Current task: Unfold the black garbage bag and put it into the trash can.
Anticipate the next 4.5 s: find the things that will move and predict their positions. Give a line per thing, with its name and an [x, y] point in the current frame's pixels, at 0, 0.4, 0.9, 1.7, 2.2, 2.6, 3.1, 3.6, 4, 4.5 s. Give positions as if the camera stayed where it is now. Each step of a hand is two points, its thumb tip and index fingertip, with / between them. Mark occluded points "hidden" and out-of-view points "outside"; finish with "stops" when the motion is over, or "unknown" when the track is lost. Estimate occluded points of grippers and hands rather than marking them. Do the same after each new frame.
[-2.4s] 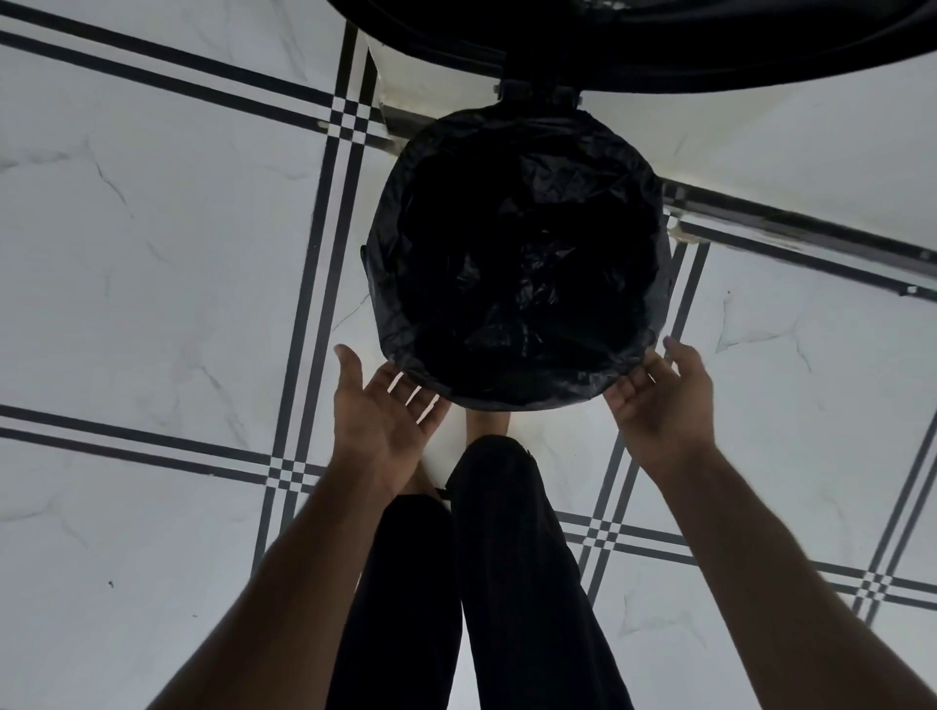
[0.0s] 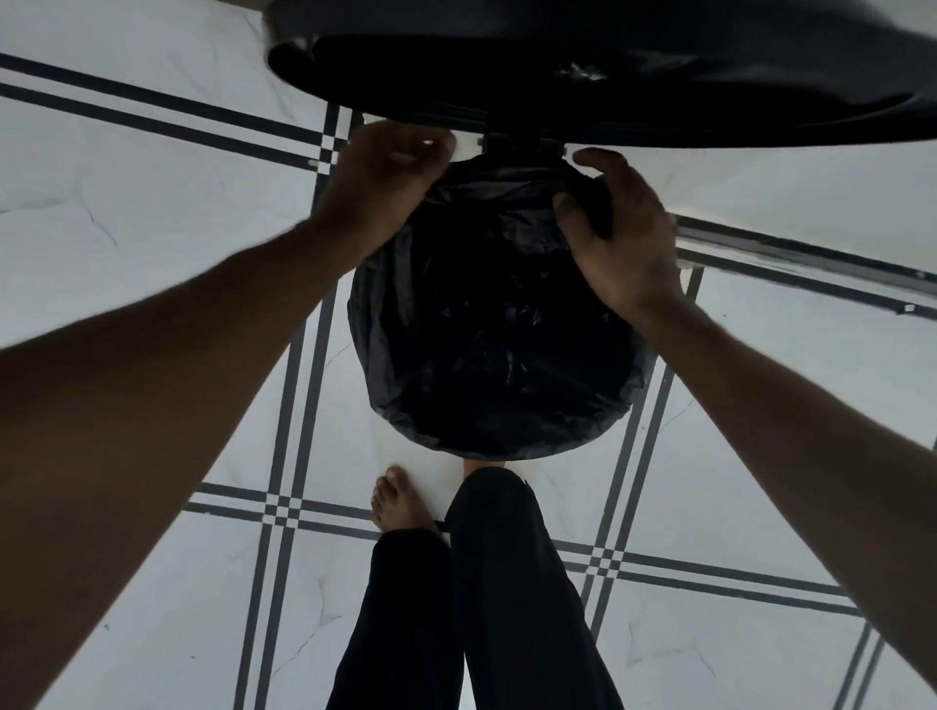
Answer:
left hand: [446, 149]/[451, 148] [406, 114]/[407, 147] [364, 208]/[388, 234] [347, 218]/[387, 271] [306, 295]/[318, 306] [329, 327]/[373, 330] [336, 341]/[386, 354] [332, 368]/[408, 407] [333, 382]/[420, 406] [318, 387]/[401, 392]
right hand: [569, 193]/[575, 164] [582, 143]/[589, 192] [654, 226]/[631, 241] [656, 172]/[614, 241] [718, 241]/[688, 259] [674, 346]/[632, 351] [677, 355]/[648, 370] [662, 399]/[631, 402] [609, 404]/[558, 411] [656, 382]/[594, 382]

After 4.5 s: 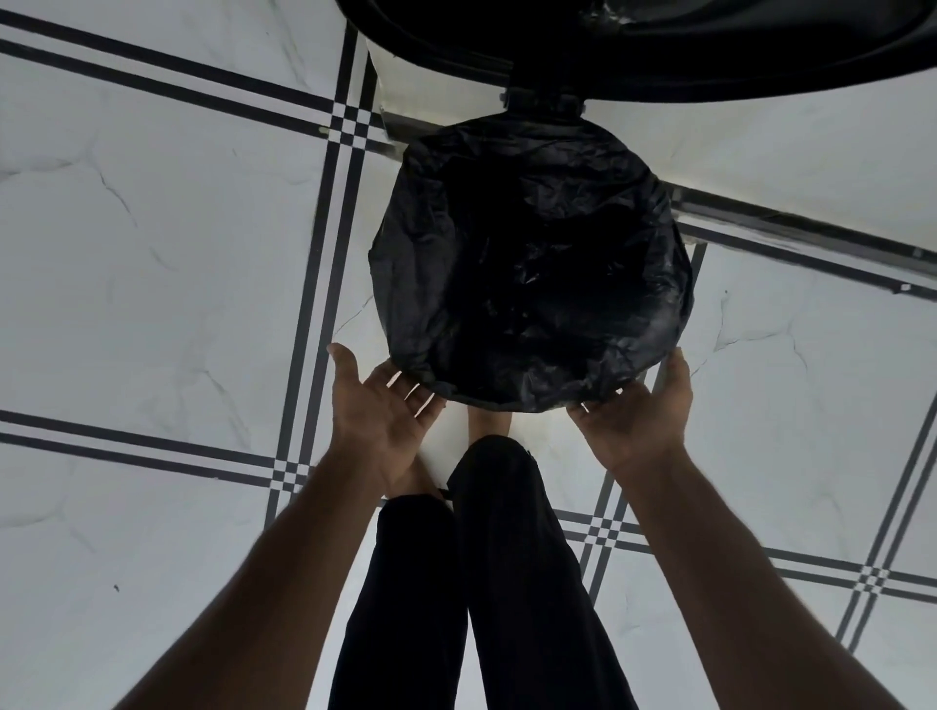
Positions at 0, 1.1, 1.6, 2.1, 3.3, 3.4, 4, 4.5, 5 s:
left hand: [339, 338]/[416, 348] [338, 283]/[388, 292] [343, 280]/[401, 303] [354, 277]/[407, 301] [364, 279]/[404, 307] [365, 282]/[403, 308] [392, 322]/[407, 343] [467, 414]/[455, 406] [459, 399]/[458, 402]
right hand: [665, 337]/[604, 341] [698, 296]/[624, 297] [689, 301]/[627, 311] [605, 260]/[574, 235] [521, 295]/[520, 261] [520, 324]/[526, 272] [578, 331]/[574, 302] [660, 348]/[624, 346] [649, 323]/[642, 321]

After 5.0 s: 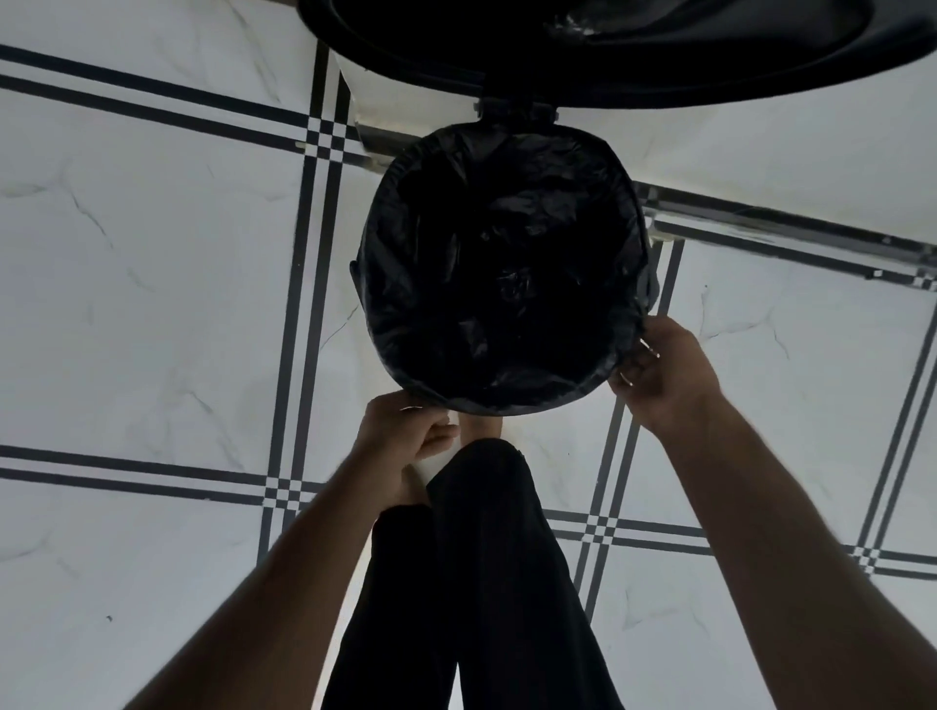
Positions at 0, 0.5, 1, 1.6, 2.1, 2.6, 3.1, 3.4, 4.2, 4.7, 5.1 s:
left hand: [446, 407]/[446, 409] [369, 379]/[455, 387] [347, 365]/[435, 371] [353, 375]/[436, 375] [362, 364]/[431, 370] [342, 348]/[388, 347] [333, 321]/[379, 330] [356, 201]/[371, 216] [353, 147]/[400, 193] [355, 143]/[401, 192] [347, 145]/[397, 193]
right hand: [629, 322]/[622, 320] [652, 320]/[632, 324] [626, 189]/[634, 198] [598, 141]/[614, 185] [593, 130]/[605, 178] [590, 125]/[587, 137] [572, 115]/[588, 169] [620, 167]/[616, 164] [643, 183]/[641, 185] [644, 157]/[633, 193] [660, 144]/[617, 193]

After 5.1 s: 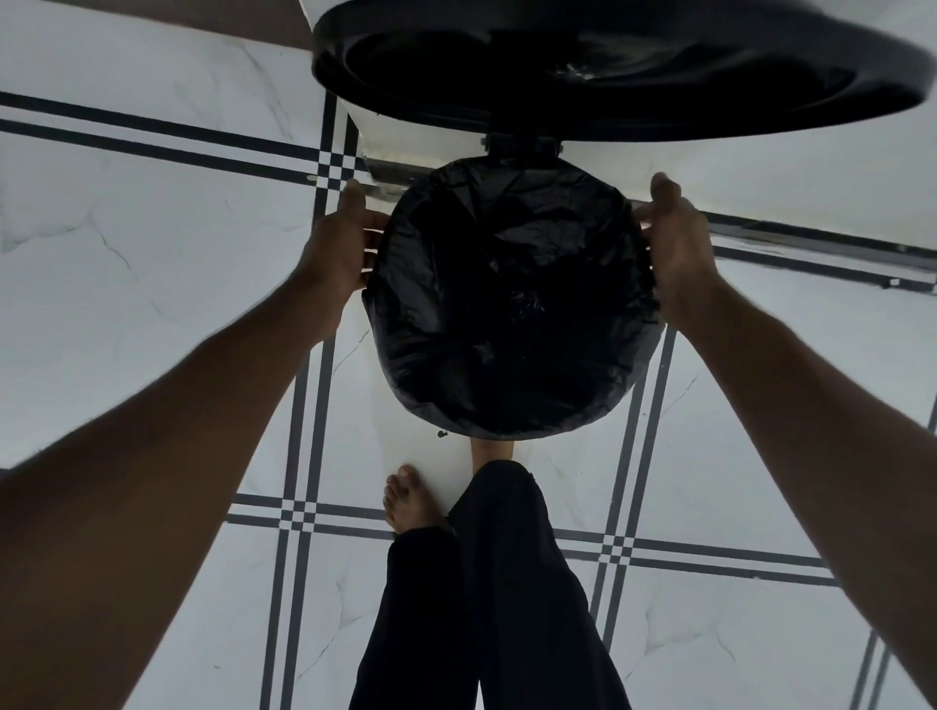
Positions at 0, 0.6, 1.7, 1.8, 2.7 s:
black garbage bag: [511, 296] [518, 297] [513, 299] [513, 300] [541, 341]
black round trash can lid: [615, 67] [615, 67] [615, 67] [615, 67] [580, 167]
left hand: [354, 184]/[402, 227] [334, 211]/[381, 242] [339, 204]/[395, 242] [339, 204]/[395, 242] [341, 115]/[366, 95]
right hand: [657, 171]/[617, 217] [689, 306]/[668, 319] [670, 325]/[628, 338] [669, 320]/[631, 333] [826, 157]/[812, 154]

